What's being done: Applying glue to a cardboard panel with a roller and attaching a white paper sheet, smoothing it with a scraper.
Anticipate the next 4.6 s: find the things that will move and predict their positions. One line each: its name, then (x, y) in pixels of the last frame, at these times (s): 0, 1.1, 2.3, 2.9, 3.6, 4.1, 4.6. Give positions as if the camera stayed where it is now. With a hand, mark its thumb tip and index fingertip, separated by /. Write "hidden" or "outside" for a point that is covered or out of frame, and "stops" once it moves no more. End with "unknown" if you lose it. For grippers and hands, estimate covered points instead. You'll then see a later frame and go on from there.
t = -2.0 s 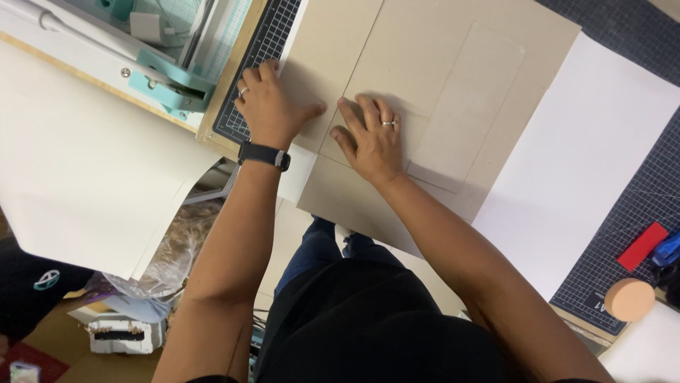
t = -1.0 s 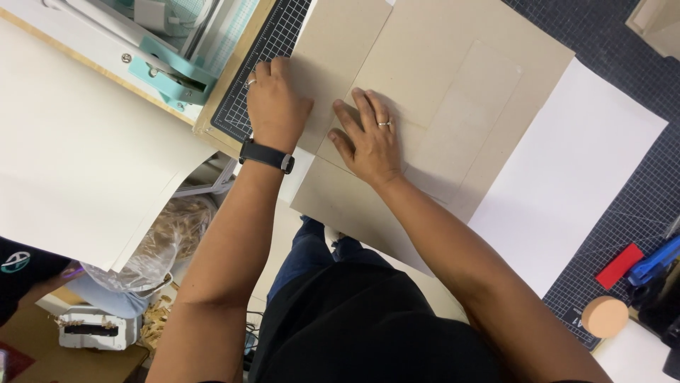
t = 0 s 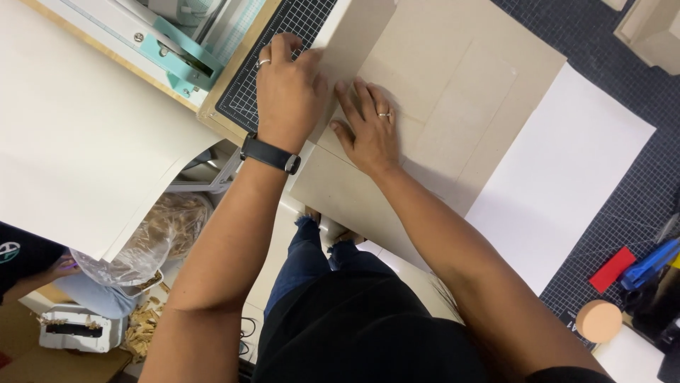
wide cardboard side panel: (342, 66) (354, 51) (333, 55) (334, 58) (331, 61) (331, 64) (328, 70)
left hand: (316, 73)/(318, 56) (301, 57)/(307, 48) (299, 58)/(295, 43) (339, 99)/(293, 55) (340, 104)/(295, 54) stops
right hand: (334, 120)/(340, 86) (343, 39)/(375, 31) (340, 96)/(352, 76) (349, 91)/(352, 79) (356, 93)/(351, 83) (373, 55)/(367, 43) (394, 26)/(379, 12)

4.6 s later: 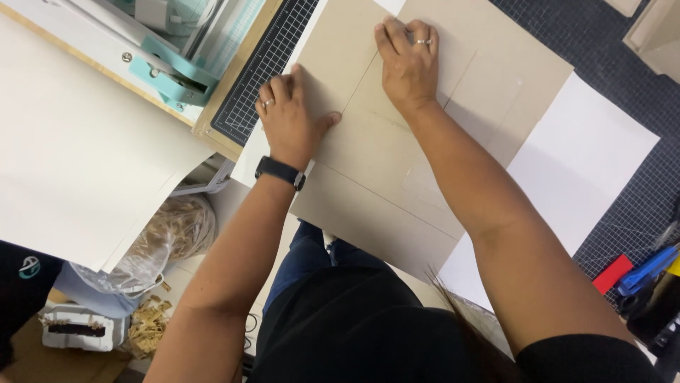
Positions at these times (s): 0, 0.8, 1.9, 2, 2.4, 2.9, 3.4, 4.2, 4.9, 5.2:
narrow cardboard side panel: (478, 115) (478, 115) (478, 115) (478, 115) (478, 115) (478, 115) (487, 164) (579, 221) (539, 187) (537, 188)
left hand: (340, 118)/(291, 67) (326, 139)/(327, 109) (318, 150)/(318, 118) (317, 152)/(318, 120) (319, 176)/(319, 137) (446, 185)/(437, 128) (486, 215)/(439, 135) (549, 264)/(520, 195) (517, 133)/(550, 125) (517, 134)/(541, 133)
right hand: (397, 40)/(381, 26) (352, 50)/(382, 17) (329, 25)/outside (328, 24)/outside (330, 41)/outside (472, 164)/(496, 154) (509, 182)/(501, 178) (570, 231)/(574, 207) (504, 188)/(555, 187) (502, 187)/(551, 187)

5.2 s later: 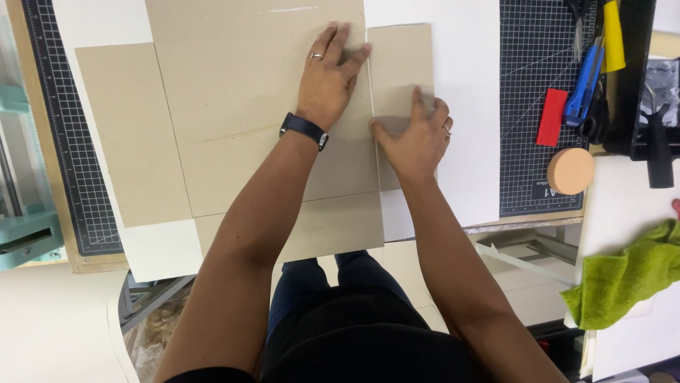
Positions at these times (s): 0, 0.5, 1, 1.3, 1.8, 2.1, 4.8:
left hand: (352, 64)/(370, 47) (352, 63)/(369, 48) (368, 81)/(366, 51) (375, 96)/(367, 55) (378, 100)/(367, 37) (375, 59)/(356, 37) unknown

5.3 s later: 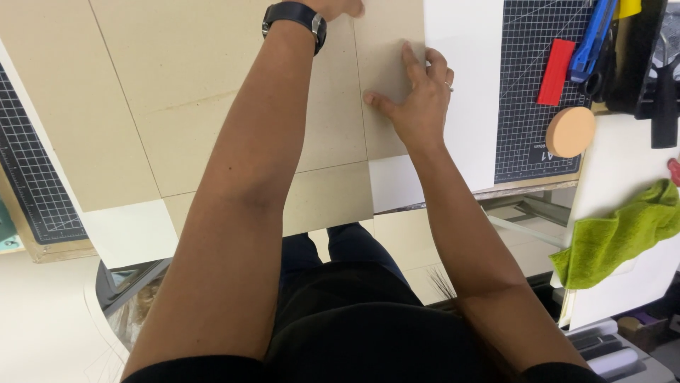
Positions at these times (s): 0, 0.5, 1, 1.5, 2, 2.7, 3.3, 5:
large cardboard panel: (232, 81) (232, 81) (232, 81) (232, 81) (232, 81) (232, 81) (232, 81) (248, 118)
white paper sheet: (467, 81) (467, 81) (467, 81) (467, 81) (467, 81) (467, 81) (467, 81) (479, 110)
right hand: (365, 97)/(407, 46) (363, 99)/(403, 47) (392, 75)/(431, 47) (373, 73)/(421, 47) (373, 75)/(423, 47) (376, 74)/(421, 52) (410, 38)/(420, 8) (532, 49)/(566, 22)

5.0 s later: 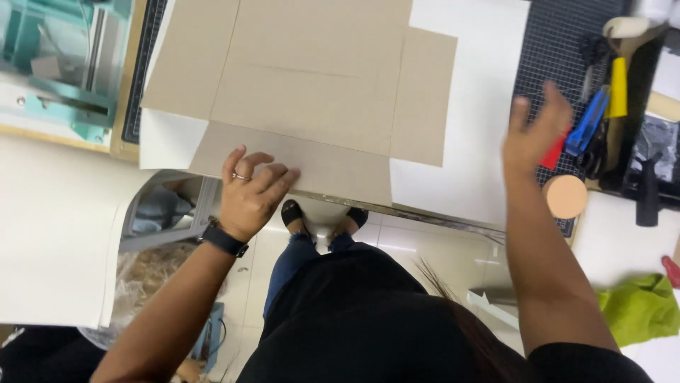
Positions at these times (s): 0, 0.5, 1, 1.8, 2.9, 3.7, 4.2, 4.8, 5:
white paper sheet: (473, 112) (422, 95) (393, 86) (374, 80) stops
red plastic scraper: (554, 154) (554, 154) (558, 140) (565, 118) outside (289, 23) (260, 80) (254, 38) (221, 90)
right hand: (525, 97)/(550, 83) (608, 215)/(634, 208) (551, 160)/(562, 159) (549, 127)/(580, 114) (294, 11)/outside (296, 46)/(290, 14) (275, 90)/(265, 67) (266, 71)/(256, 51) (233, 96)/(222, 78)

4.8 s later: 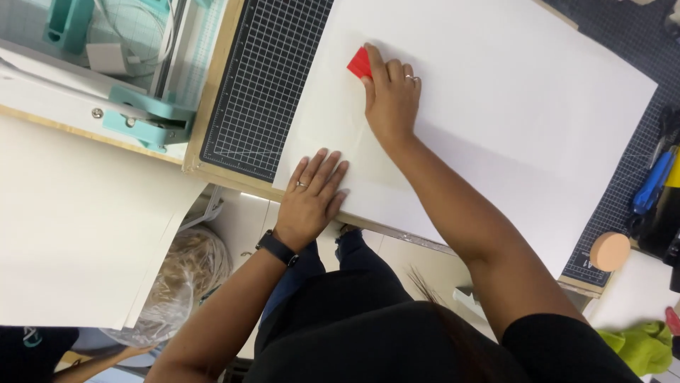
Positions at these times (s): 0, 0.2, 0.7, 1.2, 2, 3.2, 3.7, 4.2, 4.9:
red plastic scraper: (361, 64) (318, 118) (306, 129) (315, 124) (330, 118) (413, 15) (389, 83) (360, 148) (351, 142)
left hand: (348, 195)/(348, 167) (344, 190)/(345, 169) (332, 189)/(335, 165) (331, 189)/(332, 164) (331, 189)/(334, 164) (330, 192)/(331, 167) (332, 192)/(332, 167) (338, 126)/(345, 105) (343, 88)/(348, 95)
right hand: (365, 100)/(360, 78) (330, 126)/(322, 106) (322, 129)/(310, 110) unknown

